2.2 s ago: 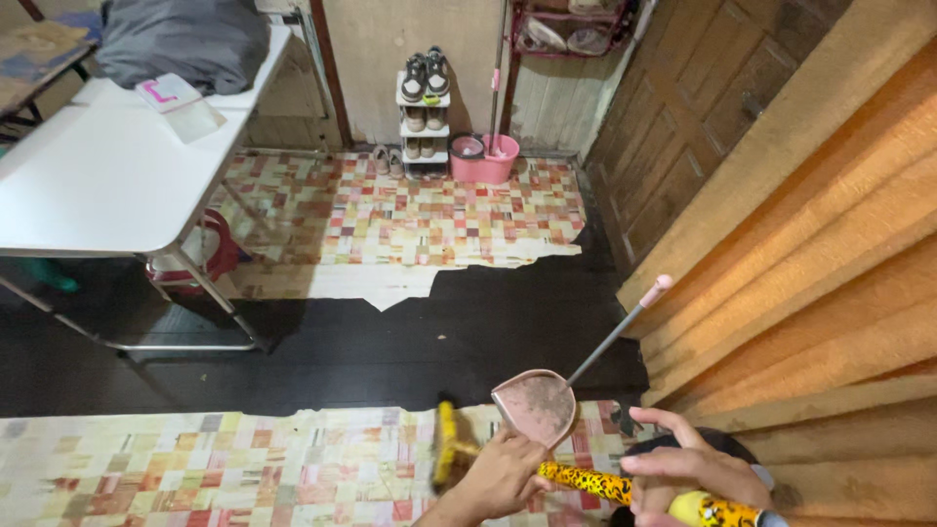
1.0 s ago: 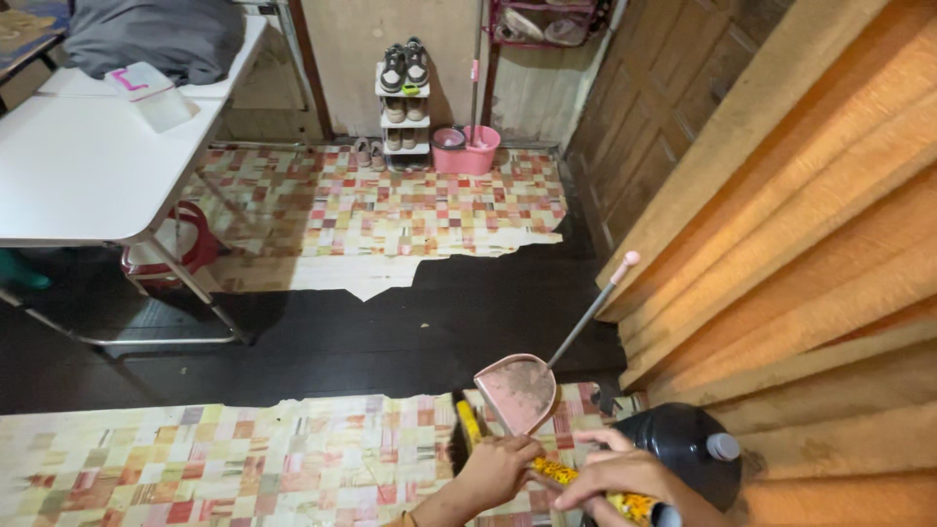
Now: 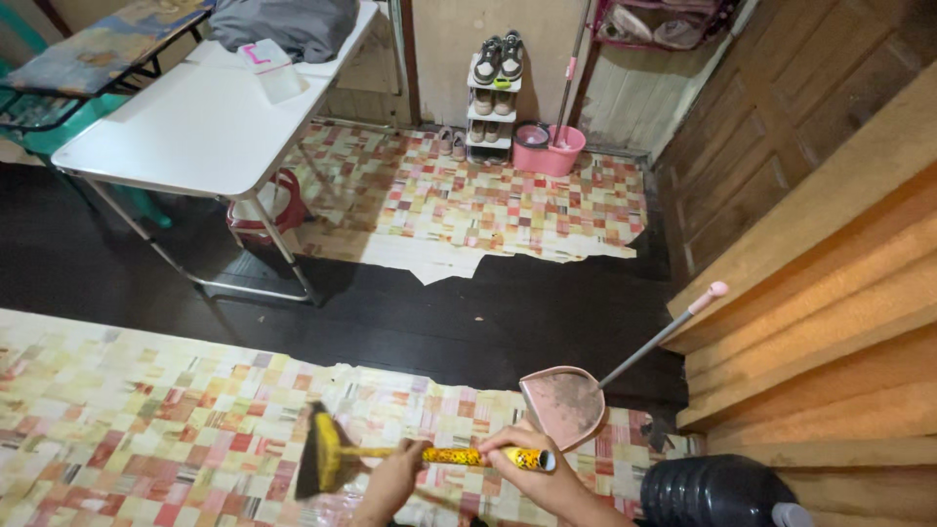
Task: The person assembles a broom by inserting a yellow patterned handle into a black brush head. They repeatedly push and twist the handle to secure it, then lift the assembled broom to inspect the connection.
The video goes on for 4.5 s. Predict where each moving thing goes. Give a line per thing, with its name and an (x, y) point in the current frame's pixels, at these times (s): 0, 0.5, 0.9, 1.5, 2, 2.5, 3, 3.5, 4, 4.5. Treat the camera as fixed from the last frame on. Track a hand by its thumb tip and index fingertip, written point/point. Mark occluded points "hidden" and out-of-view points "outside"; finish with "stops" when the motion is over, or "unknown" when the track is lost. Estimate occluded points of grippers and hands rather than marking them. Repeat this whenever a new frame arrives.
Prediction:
yellow patterned broom: (436, 455) (511, 473) (458, 498) (327, 483) (399, 503) (420, 515) (338, 476) (426, 469) (505, 475) (369, 498)
left hand: (428, 461)/(432, 443) (507, 477)/(511, 458) (470, 498)/(478, 476) (340, 496)/(343, 475) (414, 504)/(425, 488) (438, 513)/(449, 492) (346, 488)/(348, 467) (430, 476)/(432, 460) (505, 475)/(513, 460) (378, 507)/(379, 483)
right hand: (494, 455)/(488, 450) (543, 514)/(534, 504) outside/(449, 523) (396, 474)/(396, 456) outside outside (414, 465)/(409, 463) (450, 480)/(440, 472) (479, 521)/(465, 519) (445, 502)/(442, 492)

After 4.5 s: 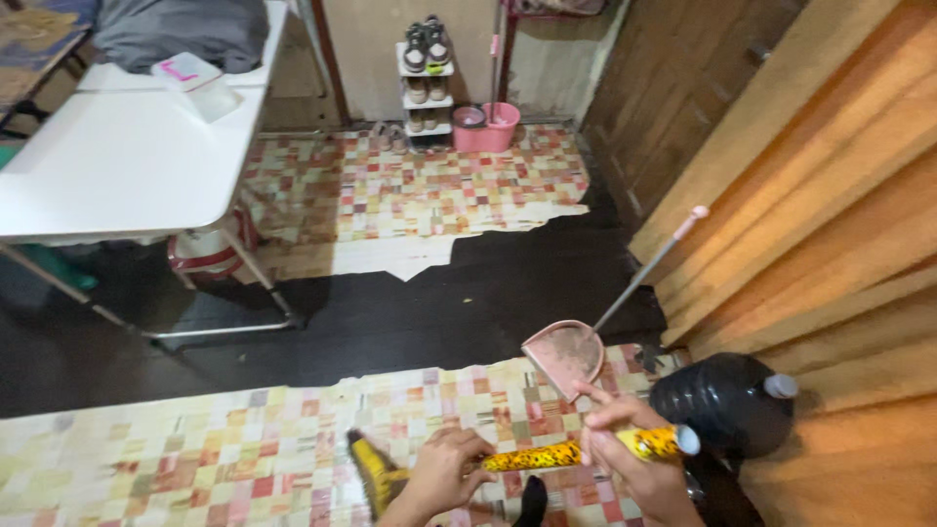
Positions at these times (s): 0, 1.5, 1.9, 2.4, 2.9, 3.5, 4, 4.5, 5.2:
yellow patterned broom: (501, 463) (644, 406) (523, 432) (465, 470) (541, 447) (551, 439) (425, 480) (458, 500) (637, 465)
left hand: (493, 477)/(487, 455) (619, 420)/(622, 403) (513, 449)/(507, 430) (459, 485)/(456, 466) (533, 451)/(540, 429) (542, 451)/(539, 429) (421, 496)/(415, 478) (458, 505)/(449, 485) (614, 463)/(614, 442)
right hand: (594, 434)/(594, 424) (701, 409)/(697, 401) (605, 373)/(598, 360) (506, 453)/(491, 452) (548, 502)/(532, 499) (593, 458)/(575, 451) (490, 438)/(484, 437) (498, 500)/(484, 505) outside

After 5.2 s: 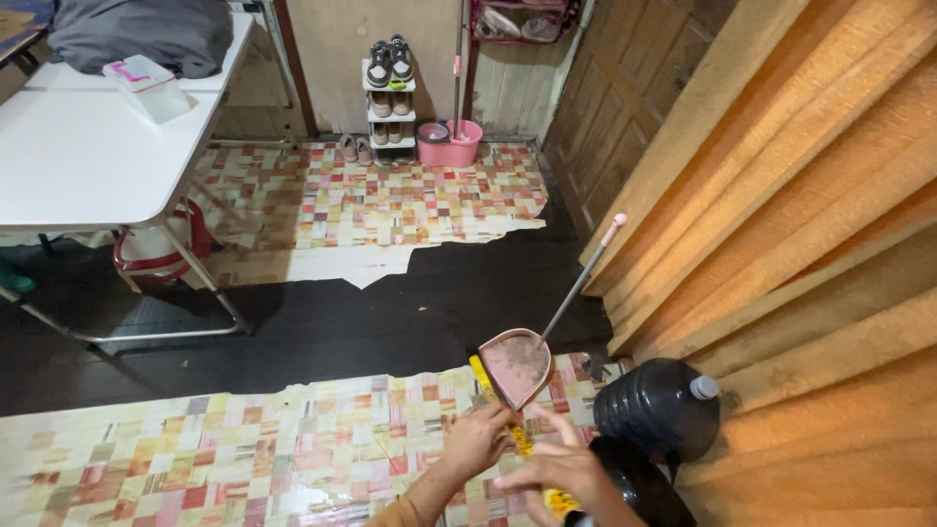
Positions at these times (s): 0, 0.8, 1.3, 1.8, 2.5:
yellow patterned broom: (520, 439) (417, 487) (527, 451) (587, 435) (427, 474)
left hand: (513, 444)/(513, 424) (408, 499)/(405, 476) (506, 459)/(507, 442) (559, 441)/(561, 421) (410, 494)/(410, 474)
right hand: (528, 489)/(512, 489) (480, 461)/(476, 457) (572, 480)/(558, 483) (629, 493)/(623, 495) (492, 438)/(485, 435)

